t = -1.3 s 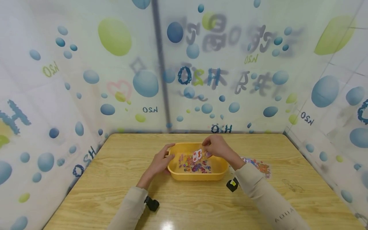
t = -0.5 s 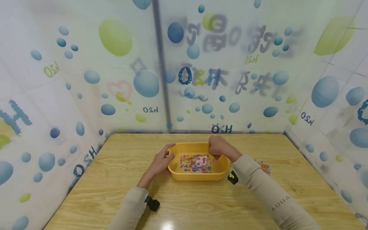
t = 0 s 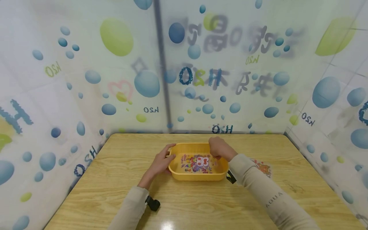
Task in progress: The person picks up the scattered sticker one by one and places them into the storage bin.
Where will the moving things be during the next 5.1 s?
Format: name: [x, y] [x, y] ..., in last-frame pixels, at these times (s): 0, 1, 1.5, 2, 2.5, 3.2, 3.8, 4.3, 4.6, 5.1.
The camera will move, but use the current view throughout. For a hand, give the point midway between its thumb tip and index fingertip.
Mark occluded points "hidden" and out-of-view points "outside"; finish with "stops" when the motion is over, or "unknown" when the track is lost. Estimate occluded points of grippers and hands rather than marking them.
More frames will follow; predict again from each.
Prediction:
right hand: [209, 152] [208, 157] [211, 152] [225, 151] [246, 157] [259, 165] [262, 165] [261, 164] [261, 163] [262, 160]

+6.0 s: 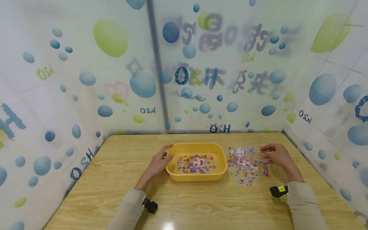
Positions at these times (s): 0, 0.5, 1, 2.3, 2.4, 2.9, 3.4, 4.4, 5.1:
clear sticker sheet with white cat, purple character and bear: [247, 153] [247, 149] [247, 143] [236, 138] [234, 138] [225, 141] [213, 146] [195, 154] [195, 159]
right hand: [260, 153] [258, 149] [260, 144] [250, 138] [249, 138] [240, 140] [226, 144] [203, 147] [203, 150]

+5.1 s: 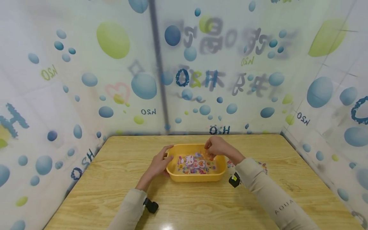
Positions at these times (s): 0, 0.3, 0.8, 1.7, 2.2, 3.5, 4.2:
right hand: [203, 151] [204, 152] [206, 154] [204, 158] [204, 159] [215, 149] [243, 155]

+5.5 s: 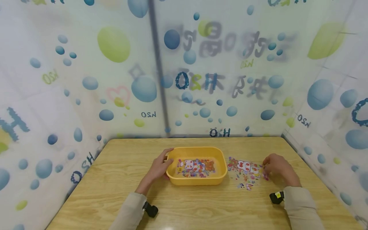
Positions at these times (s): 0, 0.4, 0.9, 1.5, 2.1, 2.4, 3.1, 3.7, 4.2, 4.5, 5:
clear sticker sheet with red-bow Hello Kitty: [248, 167] [248, 166] [248, 165] [248, 162] [248, 160] [248, 158] [248, 154] [247, 149] [243, 146] [239, 147] [232, 149]
right hand: [261, 168] [261, 168] [262, 166] [261, 162] [261, 159] [262, 158] [261, 154] [261, 150] [257, 146] [254, 147] [246, 147]

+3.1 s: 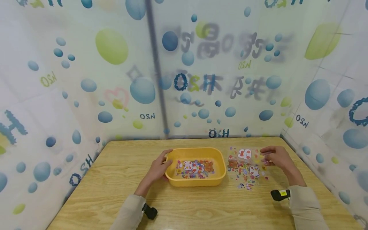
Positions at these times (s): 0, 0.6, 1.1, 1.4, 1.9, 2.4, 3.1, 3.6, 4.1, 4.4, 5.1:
clear sticker sheet with red-bow Hello Kitty: [247, 155] [246, 149] [242, 147] [238, 147] [230, 149] [220, 152] [204, 157] [196, 160] [194, 165] stops
right hand: [260, 154] [260, 150] [256, 147] [252, 147] [245, 148] [233, 151] [215, 151] [205, 154] [203, 157] stops

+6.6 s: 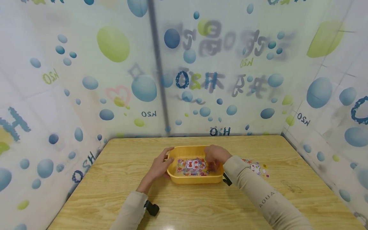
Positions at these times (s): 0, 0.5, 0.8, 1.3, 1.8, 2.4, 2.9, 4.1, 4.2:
clear sticker sheet with brown bear and white cat: [250, 166] [250, 166] [250, 166] [250, 166] [250, 166] [249, 166] [249, 163] [249, 150] [249, 148]
right hand: [205, 163] [209, 157] [221, 156] [243, 157] [259, 164] [261, 167] [262, 165] [262, 148] [262, 146]

